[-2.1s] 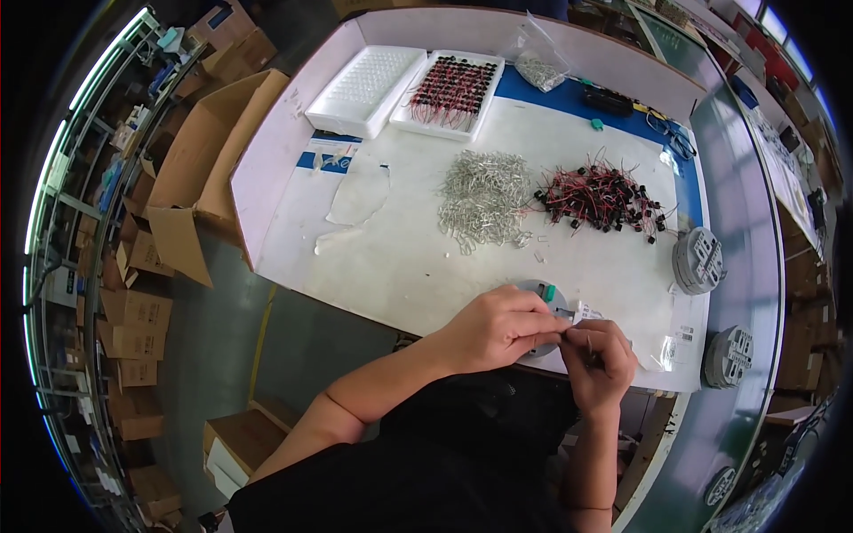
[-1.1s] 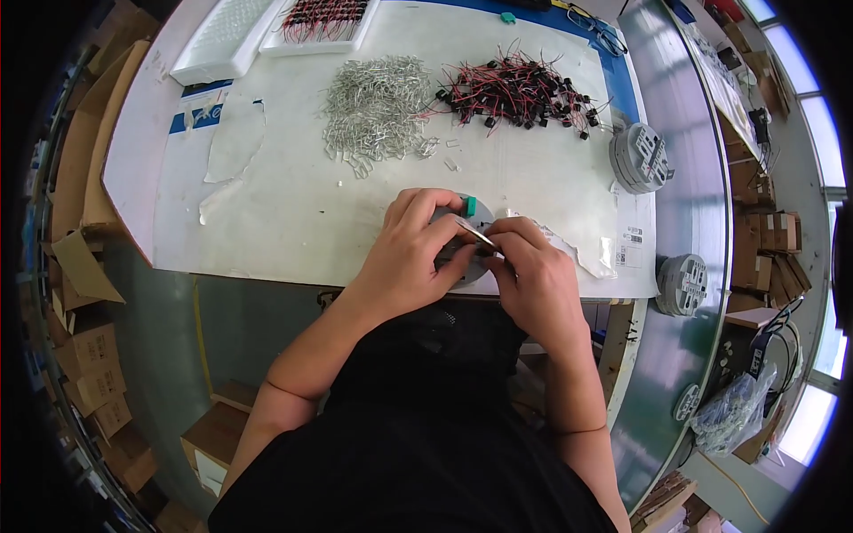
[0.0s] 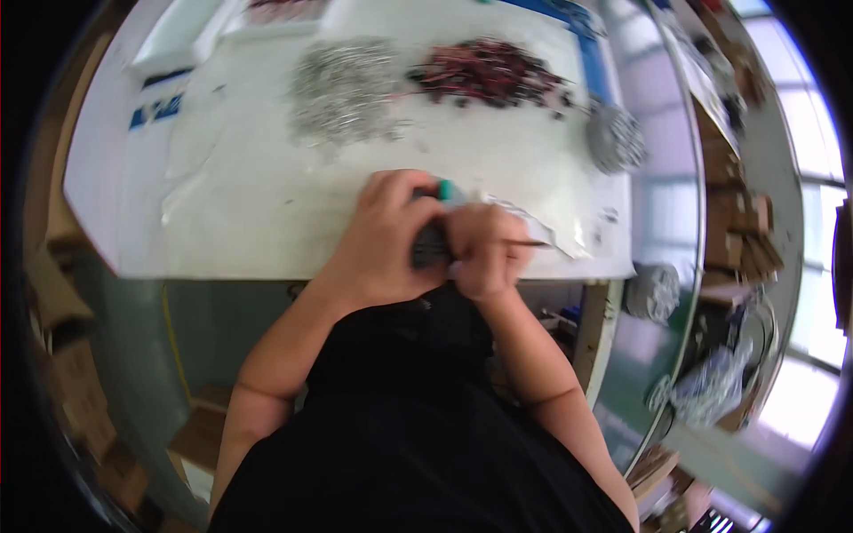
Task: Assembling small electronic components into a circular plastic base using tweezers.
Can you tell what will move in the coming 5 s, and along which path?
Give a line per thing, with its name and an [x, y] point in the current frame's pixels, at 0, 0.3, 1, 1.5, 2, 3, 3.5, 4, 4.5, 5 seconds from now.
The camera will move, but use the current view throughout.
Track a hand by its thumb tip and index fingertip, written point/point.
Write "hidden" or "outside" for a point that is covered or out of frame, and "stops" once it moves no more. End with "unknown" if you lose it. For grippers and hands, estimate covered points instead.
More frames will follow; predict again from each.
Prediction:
slim metal hand tool: [517, 243] hidden hidden hidden [725, 103] [462, 230] [450, 227] [452, 225] [442, 217] [441, 219]
small green plastic block: [445, 191] [445, 190] [445, 186] [456, 187] [464, 197] [480, 217] [475, 213] [472, 210] hidden hidden
round gray plastic base: [435, 232] [484, 239] [482, 228] [499, 217] [487, 232] [451, 211] stops
stack of round gray bases: [653, 292] [653, 292] [664, 243] [604, 58] [600, 68] stops
left hand: [436, 255]/[437, 218] [419, 256]/[424, 211] [423, 254]/[425, 208] [428, 263]/[424, 178] [464, 274]/[485, 173] [438, 274]/[433, 163] [446, 272]/[437, 162] [447, 271]/[438, 162] [449, 272]/[435, 162] [446, 269]/[431, 159]
right hand: [478, 218]/[464, 249] [610, 285]/[614, 290] [639, 256]/[681, 249] [601, 89]/[622, 47] [711, 105]/[693, 92] [478, 236]/[498, 243] [469, 231]/[492, 241] [469, 229]/[493, 241] [464, 233]/[488, 241] [463, 236]/[486, 243]

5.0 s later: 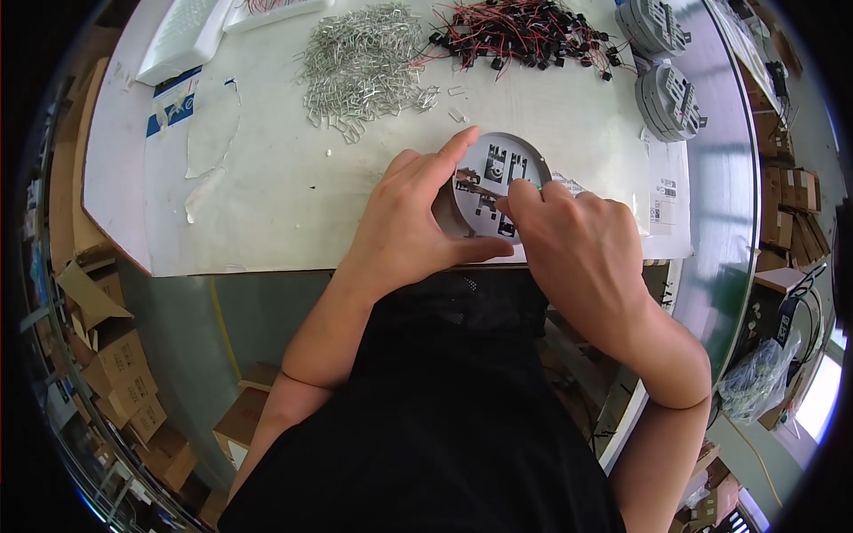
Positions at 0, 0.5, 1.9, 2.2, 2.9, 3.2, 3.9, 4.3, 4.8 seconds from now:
slim metal hand tool: [490, 195] [498, 201] hidden [549, 111] [509, 107] [509, 108] [546, 115] [525, 166] [475, 187]
small green plastic block: hidden hidden [413, 138] [437, 141] [432, 133] [433, 136] [430, 135] [432, 137] [435, 140]
round gray plastic base: [500, 188] [528, 220] [757, 287] stops
round gray plastic base: [677, 100] [677, 100] [604, 123] [468, 199] stops
left hand: [496, 250]/[475, 126] [437, 210]/[446, 149] [463, 223]/[440, 138] [475, 252]/[453, 135] [468, 239]/[453, 127] [468, 239]/[453, 127] [465, 238]/[447, 128] [433, 164]/[430, 129] [439, 149]/[440, 131]
right hand: [515, 214]/[541, 221] [497, 224]/[517, 206] [650, 135]/[656, 142] [505, 139]/[520, 138] [498, 143]/[500, 129] [494, 146]/[501, 113] [508, 133]/[521, 126] [499, 166]/[493, 145] [494, 192]/[468, 161]

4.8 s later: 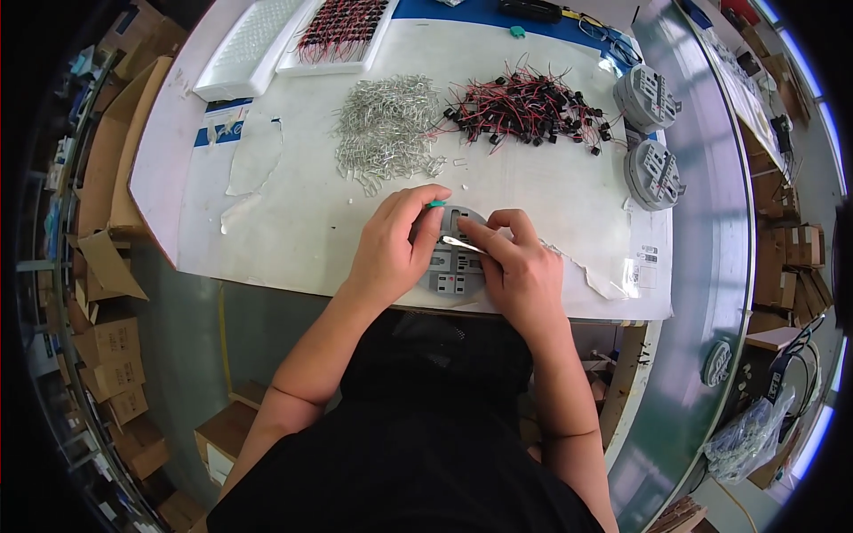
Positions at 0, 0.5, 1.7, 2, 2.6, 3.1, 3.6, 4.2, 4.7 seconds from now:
slim metal hand tool: [467, 247] [502, 258] [550, 238] [544, 295] [542, 294] [493, 273] [488, 279] [583, 286] [618, 245]
small green plastic block: [436, 204] [452, 220] [479, 225] stops
round gray plastic base: [456, 253] [460, 258] [472, 260] [472, 260] [470, 262] [475, 260] [473, 260] [477, 260] [481, 258]
small black component with red wires: hidden hidden [537, 233] [507, 276] [508, 271] hidden hidden hidden [501, 269]
left hand: [439, 212]/[441, 196] [454, 228]/[451, 205] [497, 229]/[498, 190] [486, 278]/[497, 257] [478, 280]/[475, 273] [476, 269]/[475, 255] [482, 274]/[479, 258] [485, 272]/[480, 260] [484, 289]/[512, 216]
right hand: [483, 252]/[462, 224] [499, 244]/[510, 212] [535, 243]/[551, 232] [498, 285]/[519, 268] [506, 279]/[509, 264] [511, 279]/[505, 265] [514, 277]/[510, 267] [579, 257]/[530, 282] [648, 227]/[602, 248]

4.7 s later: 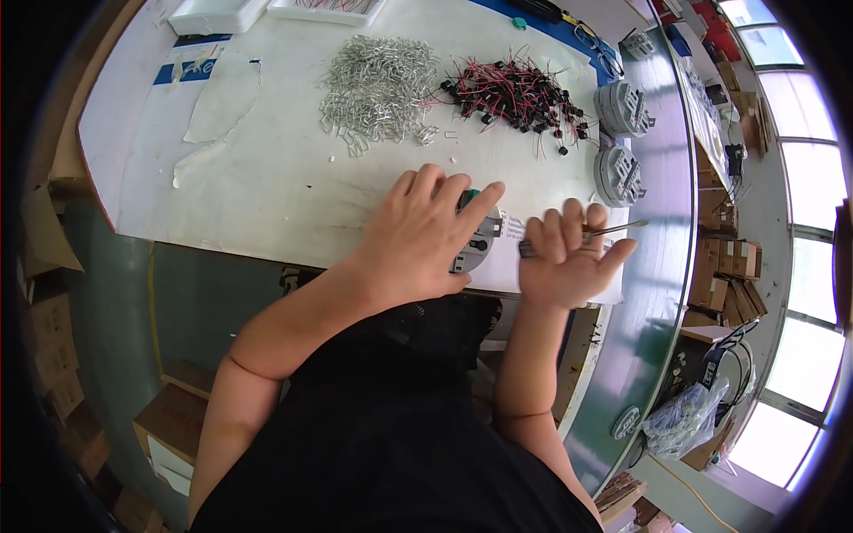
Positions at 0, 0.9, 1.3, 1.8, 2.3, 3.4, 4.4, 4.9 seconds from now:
slim metal hand tool: [597, 233] [457, 241] [452, 239] [446, 235] [445, 238] [695, 282] [519, 186] [443, 119]
small green plastic block: [469, 197] [484, 238] hidden hidden hidden [403, 195] [422, 176] [424, 176]
round gray plastic base: [464, 233] [475, 233] [474, 230] [478, 228] [481, 235] [678, 265] [686, 317] [686, 317]
round gray plastic base: [622, 176] [622, 176] [622, 176] [622, 176] [622, 176] [622, 176] [434, 219] [445, 221]
left hand: [457, 265]/[500, 195] [440, 284]/[452, 177] [446, 286]/[456, 180] [444, 286]/[456, 180] [442, 290]/[455, 181] [396, 197]/[415, 181] [438, 265]/[448, 171] [440, 269]/[451, 175]
right hand: [623, 221]/[585, 234] [473, 252]/[494, 266] [471, 250]/[494, 266] [463, 247]/[489, 265] [462, 249]/[489, 269] [688, 270]/[694, 274] [489, 196]/[498, 200] [454, 140]/[460, 136]

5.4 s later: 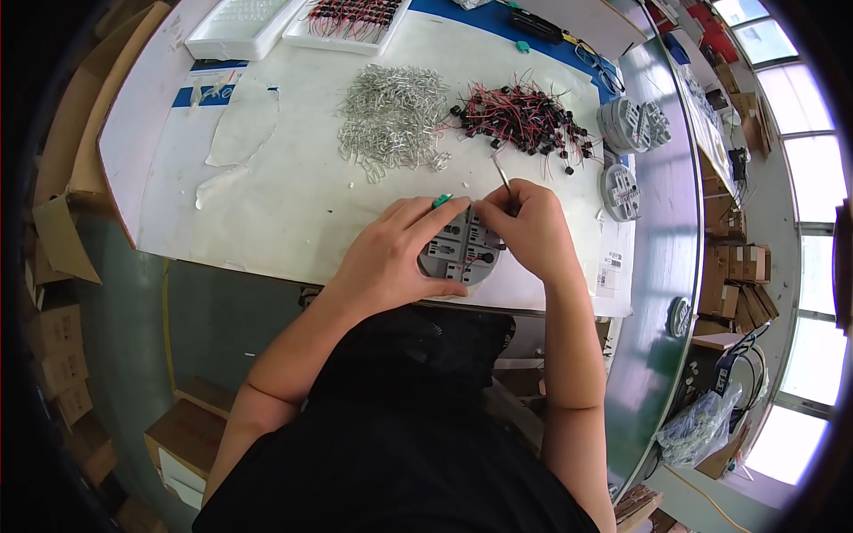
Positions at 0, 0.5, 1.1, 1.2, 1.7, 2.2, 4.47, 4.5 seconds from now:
slim metal hand tool: [507, 184] [502, 185] [516, 207] [511, 204] [485, 201] [540, 204] [454, 265] [453, 264]
left hand: [460, 289]/[465, 201] [459, 291]/[466, 202] [456, 251]/[453, 198] [446, 226]/[446, 190] [445, 218]/[450, 196] [470, 237]/[467, 214] [453, 307]/[454, 204] [454, 309]/[454, 204]
right hand: [481, 205]/[486, 209] [485, 203]/[493, 211] [492, 211]/[499, 220] [483, 210]/[493, 217] [470, 217]/[481, 222] [525, 206]/[510, 218] [474, 276]/[495, 287] [472, 276]/[493, 287]

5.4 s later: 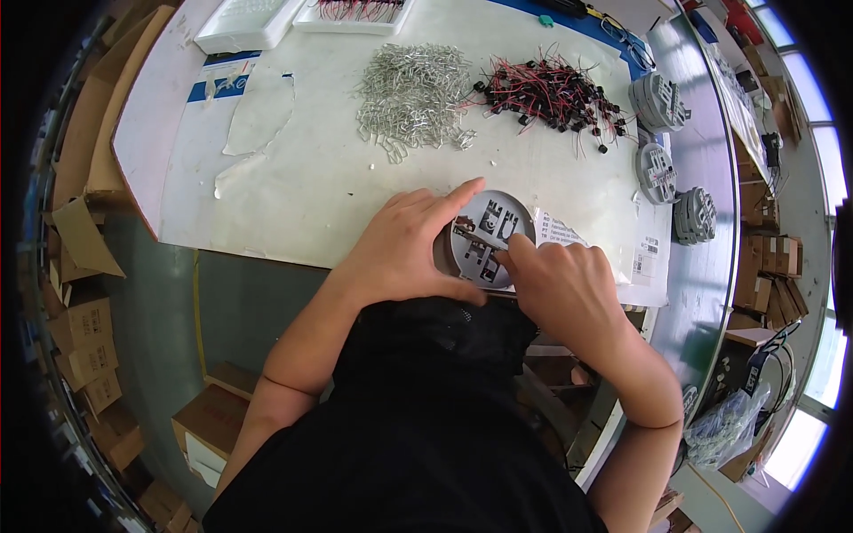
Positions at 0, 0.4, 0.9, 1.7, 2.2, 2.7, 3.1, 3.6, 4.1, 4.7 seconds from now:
slim metal hand tool: [488, 243] [666, 281] [736, 300] [695, 257] [626, 201] [532, 226] [441, 116] [541, 106] [562, 142] [570, 175]
small green plastic block: hidden hidden [445, 207] [453, 220] [446, 217] [426, 182] [437, 190] [452, 187] [449, 161] [476, 156]
round gray plastic base: [490, 239] [533, 228] [715, 280] [726, 320] stops
round gray plastic base: hidden [695, 226] [695, 226] [677, 211] [616, 176] [466, 221] [481, 229] [484, 233] [487, 242] [487, 242]
stack of round gray bases: [693, 216] [693, 216] [693, 216] [672, 220] [615, 184] [628, 196] stops
left hand: [474, 291]/[478, 187] [449, 234]/[466, 202] [457, 220]/[465, 201] [464, 239]/[475, 211] [459, 234]/[469, 205] [450, 239]/[453, 180] [461, 269]/[467, 194] [470, 277]/[474, 195] [484, 218]/[476, 174] [496, 193]/[498, 181]
right hand: [508, 262]/[532, 269] [503, 270]/[530, 244] [731, 290]/[729, 289] [653, 248]/[693, 219] [616, 228]/[635, 203] [517, 223]/[514, 212] [450, 139]/[454, 121] [515, 131]/[518, 135] [519, 164]/[526, 158] [514, 183]/[515, 183]

